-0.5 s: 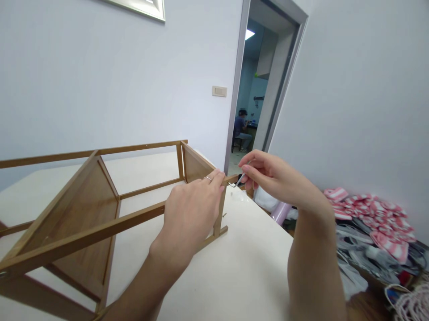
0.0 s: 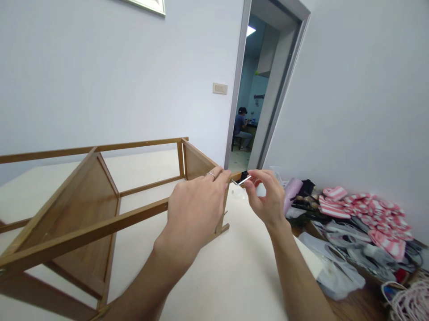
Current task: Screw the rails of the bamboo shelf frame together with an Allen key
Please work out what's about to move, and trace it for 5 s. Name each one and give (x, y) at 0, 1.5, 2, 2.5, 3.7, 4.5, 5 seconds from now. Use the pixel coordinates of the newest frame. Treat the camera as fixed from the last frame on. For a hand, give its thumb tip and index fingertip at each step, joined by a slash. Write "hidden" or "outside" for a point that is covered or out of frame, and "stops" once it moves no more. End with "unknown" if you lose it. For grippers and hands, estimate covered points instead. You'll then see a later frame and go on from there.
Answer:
silver Allen key: (243, 181) (234, 184) (231, 188) (226, 192) (239, 180) (235, 182) (235, 185)
left hand: (223, 181)/(227, 175) (225, 192)/(222, 183) (218, 193)/(225, 180) (210, 192)/(223, 169) (213, 193)/(227, 177) (213, 189)/(222, 177) (217, 188)/(222, 178)
right hand: (246, 180)/(246, 173) (235, 192)/(227, 197) (229, 196)/(223, 188) (226, 194)/(227, 185) (242, 166)/(242, 167) (238, 185)/(240, 193) (234, 188)/(227, 208)

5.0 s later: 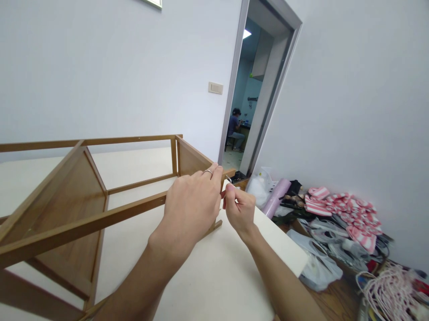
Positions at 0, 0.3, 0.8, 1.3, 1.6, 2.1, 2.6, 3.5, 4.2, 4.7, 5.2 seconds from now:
silver Allen key: (230, 182) (229, 179) (229, 181) (229, 181) (228, 181) (229, 181) (230, 181) (256, 172) hidden hidden hidden
left hand: (212, 184)/(218, 175) (211, 184)/(217, 175) (213, 183)/(221, 171) (209, 183)/(219, 174) (211, 183)/(219, 171) (214, 182)/(221, 171) (214, 183)/(221, 173) (209, 183)/(217, 172) (209, 183)/(219, 175) (209, 183)/(218, 177) (238, 197)/(247, 190)
right hand: (228, 185)/(222, 204) (226, 186)/(224, 194) (227, 185)/(226, 201) (227, 183)/(221, 204) (224, 185)/(221, 204) (222, 190)/(228, 202) (224, 188)/(226, 199) (252, 175)/(242, 180) (219, 199)/(224, 211) (221, 197)/(220, 208) unknown

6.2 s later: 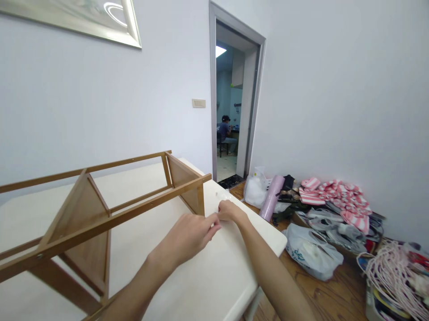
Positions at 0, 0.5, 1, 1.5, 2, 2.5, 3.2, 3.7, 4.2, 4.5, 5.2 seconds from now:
bamboo shelf frame: (95, 226) (95, 226) (95, 226) (98, 228) (102, 214) (119, 212) (110, 209) (106, 208) (96, 213) (79, 216) (37, 227)
left hand: (216, 226)/(211, 232) outside unknown
right hand: (215, 213)/(217, 208) (214, 221)/(214, 225) (160, 255)/(163, 257) (144, 248)/(146, 250) (157, 217)/(160, 220) (161, 214)/(161, 220) outside outside unknown

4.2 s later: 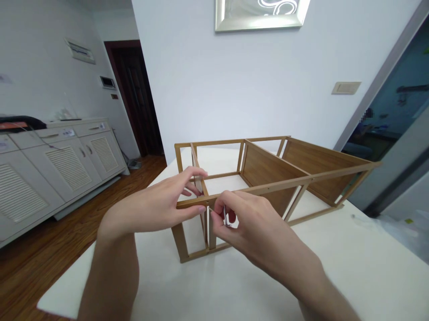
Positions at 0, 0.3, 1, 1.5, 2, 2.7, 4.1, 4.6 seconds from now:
bamboo shelf frame: (265, 183) (265, 182) (259, 180) (256, 180) stops
silver Allen key: (225, 216) (221, 210) (220, 203) (219, 202) (217, 205) (218, 196) (220, 205) (219, 205)
left hand: (203, 208)/(207, 181) (200, 209)/(197, 206) (198, 204)/(202, 198) (194, 206)/(195, 207) (174, 154)/(194, 184) (197, 189)/(211, 187) (203, 197)/(210, 193) (200, 190)/(211, 192)
right hand: (219, 215)/(221, 219) (214, 211)/(216, 218) (214, 209)/(216, 218) (214, 207)/(215, 219) (211, 211)/(212, 221) (212, 208)/(215, 213) (209, 207)/(216, 216) (209, 204)/(218, 218)

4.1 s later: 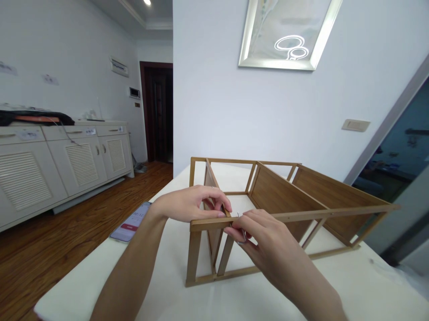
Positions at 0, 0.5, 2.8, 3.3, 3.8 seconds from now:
bamboo shelf frame: (278, 207) (278, 207) (255, 185) stops
left hand: (227, 218)/(230, 214) (223, 210)/(232, 213) (222, 223)/(229, 217) (220, 222)/(230, 218) (222, 218)/(234, 210)

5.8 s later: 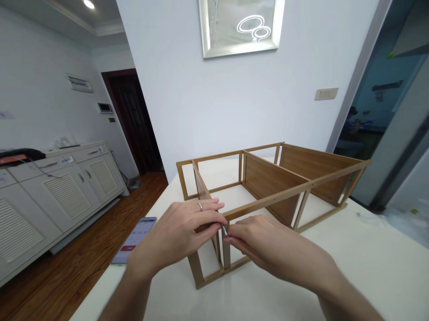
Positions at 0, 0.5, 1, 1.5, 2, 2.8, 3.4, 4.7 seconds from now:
silver Allen key: (225, 231) (227, 231) (224, 231) (220, 249) (213, 247) (231, 216) (222, 226) (205, 237)
right hand: (228, 240)/(234, 247) (229, 238)/(238, 253) (224, 237)/(236, 247) (234, 258)/(215, 256) (215, 242)/(220, 247) (224, 219)/(230, 222) (231, 237)/(230, 242) (206, 238)/(219, 236)

